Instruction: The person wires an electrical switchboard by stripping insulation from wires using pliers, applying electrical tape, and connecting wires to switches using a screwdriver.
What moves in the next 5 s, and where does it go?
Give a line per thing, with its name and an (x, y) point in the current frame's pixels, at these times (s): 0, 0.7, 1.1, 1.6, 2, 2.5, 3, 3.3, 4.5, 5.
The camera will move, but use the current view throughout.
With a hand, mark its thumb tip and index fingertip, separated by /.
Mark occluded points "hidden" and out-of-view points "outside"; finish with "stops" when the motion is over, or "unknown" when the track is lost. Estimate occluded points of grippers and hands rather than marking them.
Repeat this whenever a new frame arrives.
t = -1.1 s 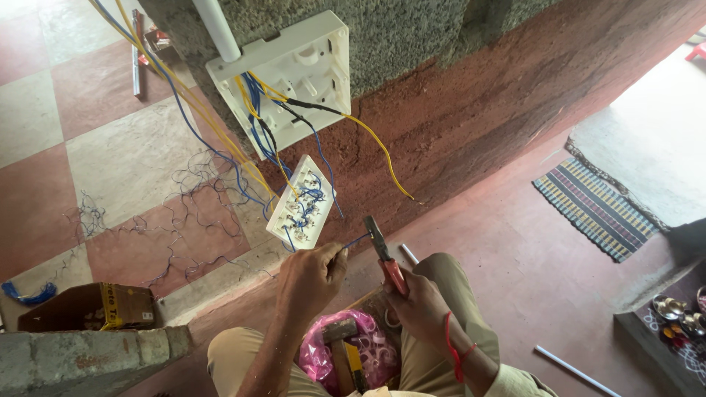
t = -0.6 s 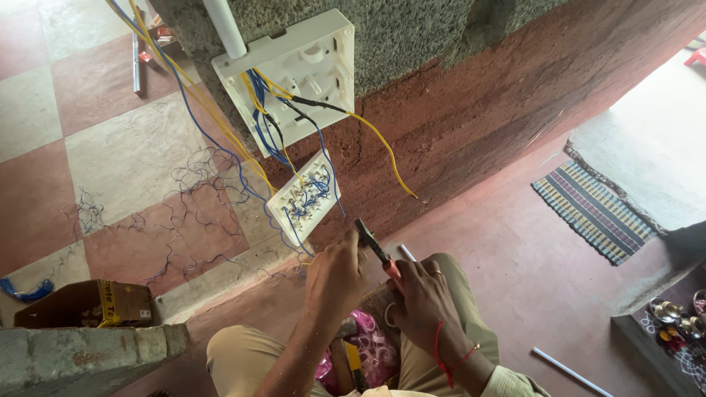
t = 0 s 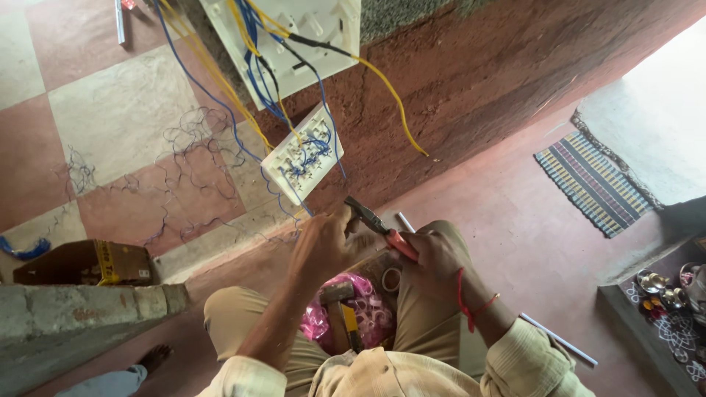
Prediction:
red-handled pliers: (389, 235) (400, 277) (390, 293) (375, 316) stops
yellow wire with taped joint: (395, 97) (395, 97) (395, 97) (395, 97) (404, 94) (368, 115) (347, 129) (344, 131) stops
short blue switch wire: (308, 211) (282, 193) (296, 193) (307, 203) (372, 189) hidden hidden hidden hidden hidden
left hand: (381, 234)/(349, 231) (332, 210)/(321, 211) (336, 209)/(343, 207) (354, 208)/(354, 199) (382, 191)/(383, 186) (390, 189)/(393, 181) (381, 202)/(390, 195) (381, 207)/(390, 201) (372, 199)/(378, 201) (366, 207)/(378, 207)
right hand: (396, 254)/(392, 244) (404, 281)/(395, 267) (378, 320)/(367, 309) (423, 189)/(440, 158) (439, 171)/(450, 149) (409, 211)/(409, 196) (409, 209)/(412, 195) (413, 211)/(412, 206) (407, 220)/(407, 198) (403, 215)/(403, 238)

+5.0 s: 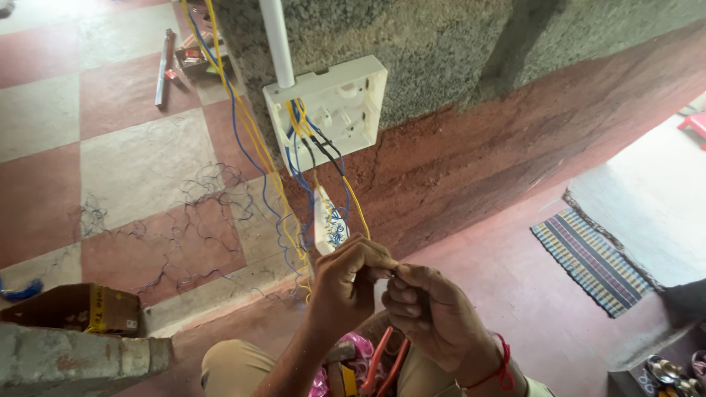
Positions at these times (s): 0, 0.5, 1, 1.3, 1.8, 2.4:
yellow wire with taped joint: (356, 204) (354, 205) (353, 205) (358, 201) (358, 202) (359, 219)
left hand: (373, 266)/(384, 266) (381, 260)/(385, 264) (378, 258)/(384, 262) (378, 259)/(384, 261) (371, 253)/(381, 256) (304, 250)/(277, 246)
right hand: (405, 274)/(405, 296) (412, 277)/(403, 279) (397, 275)/(403, 264) (398, 285)/(398, 271) (396, 263)/(402, 267) (386, 269)/(384, 286)

